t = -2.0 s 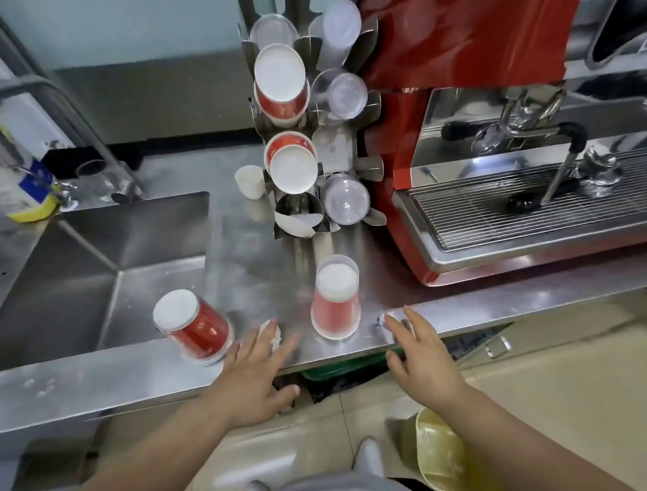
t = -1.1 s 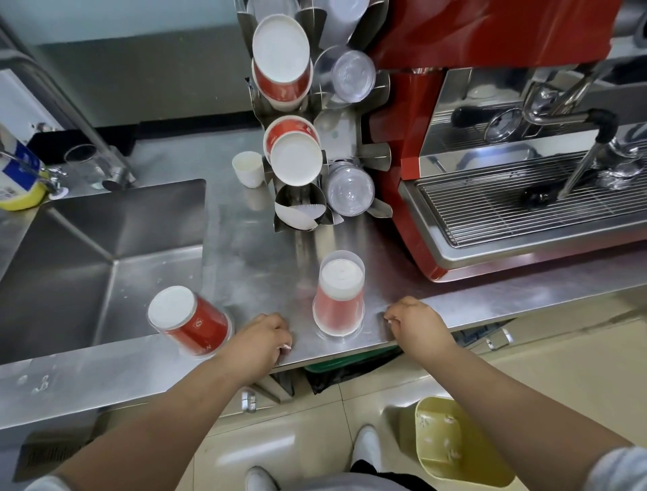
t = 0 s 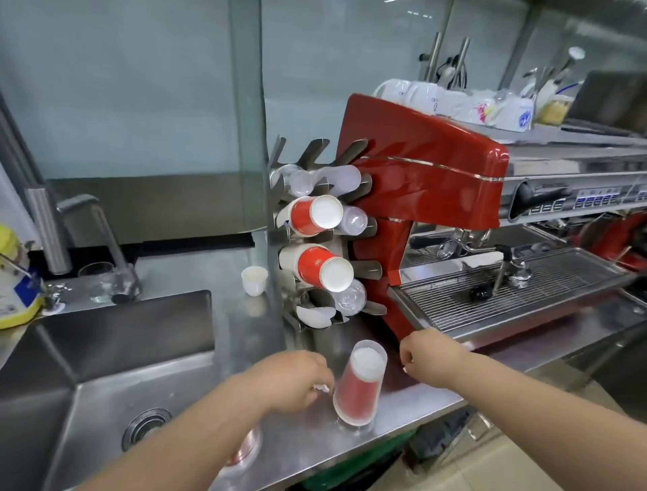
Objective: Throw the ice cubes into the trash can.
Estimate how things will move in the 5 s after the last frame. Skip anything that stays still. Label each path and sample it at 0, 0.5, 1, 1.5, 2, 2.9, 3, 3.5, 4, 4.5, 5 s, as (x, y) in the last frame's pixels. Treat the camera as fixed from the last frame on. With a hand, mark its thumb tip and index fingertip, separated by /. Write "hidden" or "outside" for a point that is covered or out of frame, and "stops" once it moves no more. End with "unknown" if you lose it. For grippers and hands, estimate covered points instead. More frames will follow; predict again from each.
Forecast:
white ice cube pieces: (321, 388) (371, 379) (494, 410) outside outside outside outside outside outside outside hidden
white ice cube pieces: hidden (442, 377) (561, 457) outside outside outside outside outside outside hidden hidden
left hand: (315, 387)/(329, 389) (365, 376)/(376, 378) (488, 410)/(495, 414) outside outside outside outside outside outside outside outside/(462, 485)
right hand: (411, 360)/(413, 368) (447, 368)/(447, 368) (571, 446)/(562, 452) outside outside outside outside outside outside outside outside/(513, 490)

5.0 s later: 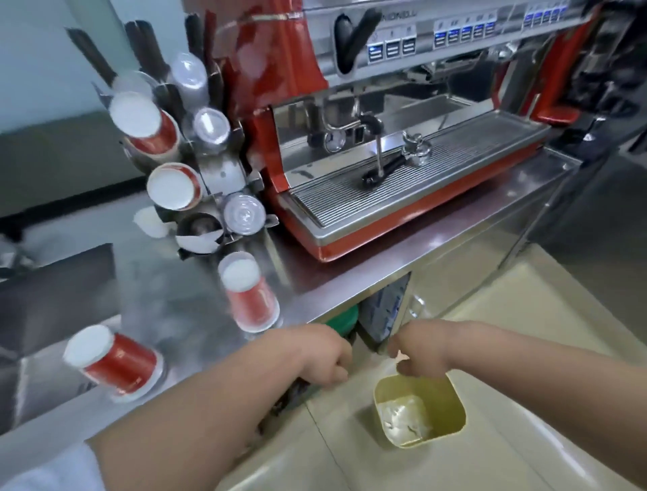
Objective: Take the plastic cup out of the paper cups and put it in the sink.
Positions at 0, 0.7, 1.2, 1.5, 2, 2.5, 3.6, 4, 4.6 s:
tall frosted plastic cup: (248, 291) (248, 291) (248, 291) (248, 291) (261, 287) (270, 282) stops
left hand: (345, 368)/(344, 358) (149, 419)/(171, 391) (142, 339)/(161, 312) (206, 305)/(202, 269) (268, 309)/(254, 275) (281, 311)/(264, 284) (282, 297)/(257, 272) (289, 300)/(275, 280) (278, 296)/(272, 287)
right hand: (397, 360)/(393, 351) (208, 389)/(206, 381) (187, 321)/(176, 317) (235, 270)/(224, 251) (247, 273)/(237, 259) (263, 274)/(240, 244) (263, 275)/(247, 240) (264, 280)/(248, 246) (257, 284)/(246, 248)

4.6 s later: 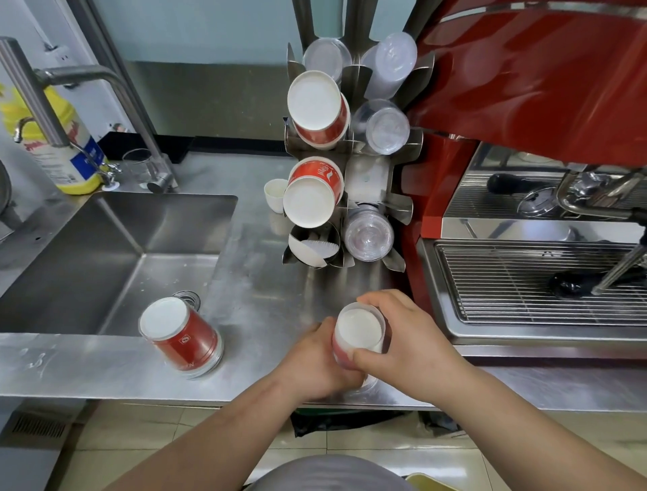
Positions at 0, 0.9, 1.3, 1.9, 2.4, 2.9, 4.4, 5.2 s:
tall frosted plastic cup: (358, 337) (356, 280) (249, 248) outside outside outside outside outside
left hand: (358, 366)/(355, 342) (371, 328)/(354, 267) (291, 311)/(279, 235) outside outside outside outside (142, 342)/(168, 287)
right hand: (341, 357)/(351, 299) (354, 295)/(351, 204) (228, 258)/(233, 144) outside outside outside outside (155, 339)/(165, 313)

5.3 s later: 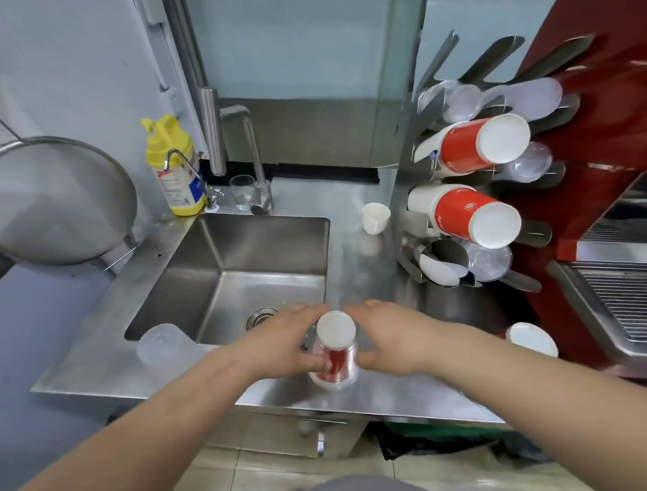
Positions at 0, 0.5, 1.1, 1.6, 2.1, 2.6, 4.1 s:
clear plastic cup: (335, 349) (343, 350) (344, 308) (272, 295) (259, 361) (261, 365) (278, 366)
left hand: (331, 363)/(340, 314) (345, 360)/(339, 307) (346, 313)/(335, 257) (273, 298)/(263, 228) (252, 374)/(253, 316) (256, 374)/(256, 319) (424, 318)/(436, 289)
right hand: (348, 354)/(337, 325) (353, 353)/(348, 316) (349, 310)/(346, 259) (276, 292)/(271, 228) (264, 363)/(245, 322) (270, 362)/(254, 324) (491, 325)/(465, 298)

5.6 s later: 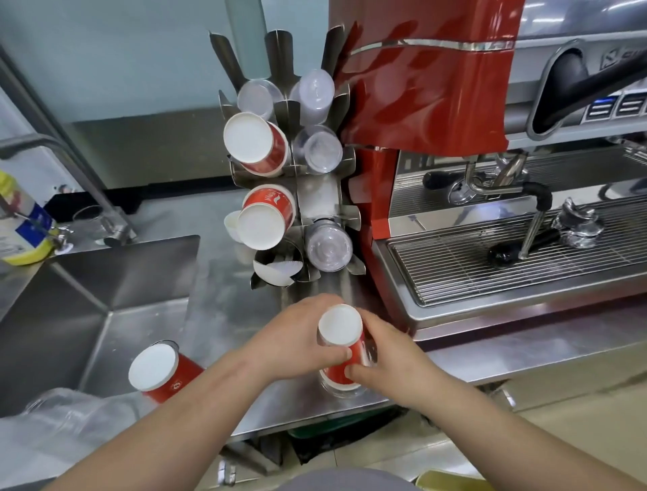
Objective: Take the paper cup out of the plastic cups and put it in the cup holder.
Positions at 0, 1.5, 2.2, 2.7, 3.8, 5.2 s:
red paper cup: (343, 346) (350, 326) (329, 291) (256, 329) (270, 369) (279, 390)
red paper cup with white lettering: (167, 374) (167, 374) (167, 374) (167, 374) (167, 374) (159, 389)
left hand: (352, 351)/(353, 319) (349, 330)/(348, 275) (312, 320)/(317, 245) (240, 352)/(234, 285) (249, 376)/(255, 329) (173, 418)/(160, 368)
right hand: (344, 370)/(341, 306) (352, 391)/(364, 325) (328, 337)/(344, 266) (245, 368)/(255, 295) (270, 375)/(264, 312) (148, 399)/(138, 363)

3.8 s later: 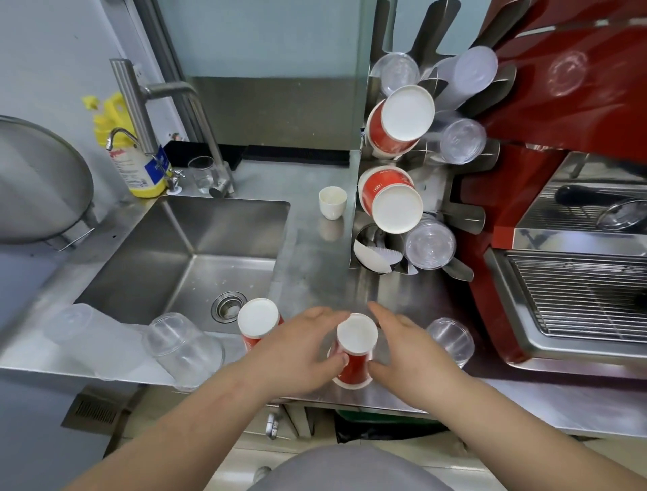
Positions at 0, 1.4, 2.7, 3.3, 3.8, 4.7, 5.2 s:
red paper cup: (355, 350) (361, 375) stops
red paper cup with white lettering: (261, 326) (261, 339) (273, 255) (367, 320) (370, 339) (369, 355) (376, 363)
left hand: (350, 354)/(357, 309) (263, 368)/(254, 319) (274, 308)/(256, 237) (359, 359)/(357, 292) (358, 358)/(361, 315) (363, 358)/(371, 314) (377, 341)/(384, 294)
right hand: (364, 358)/(366, 295) (253, 346)/(245, 311) (251, 266)/(252, 178) (370, 347)/(376, 269) (367, 352)/(370, 292) (369, 358)/(368, 307) (404, 340)/(402, 294)

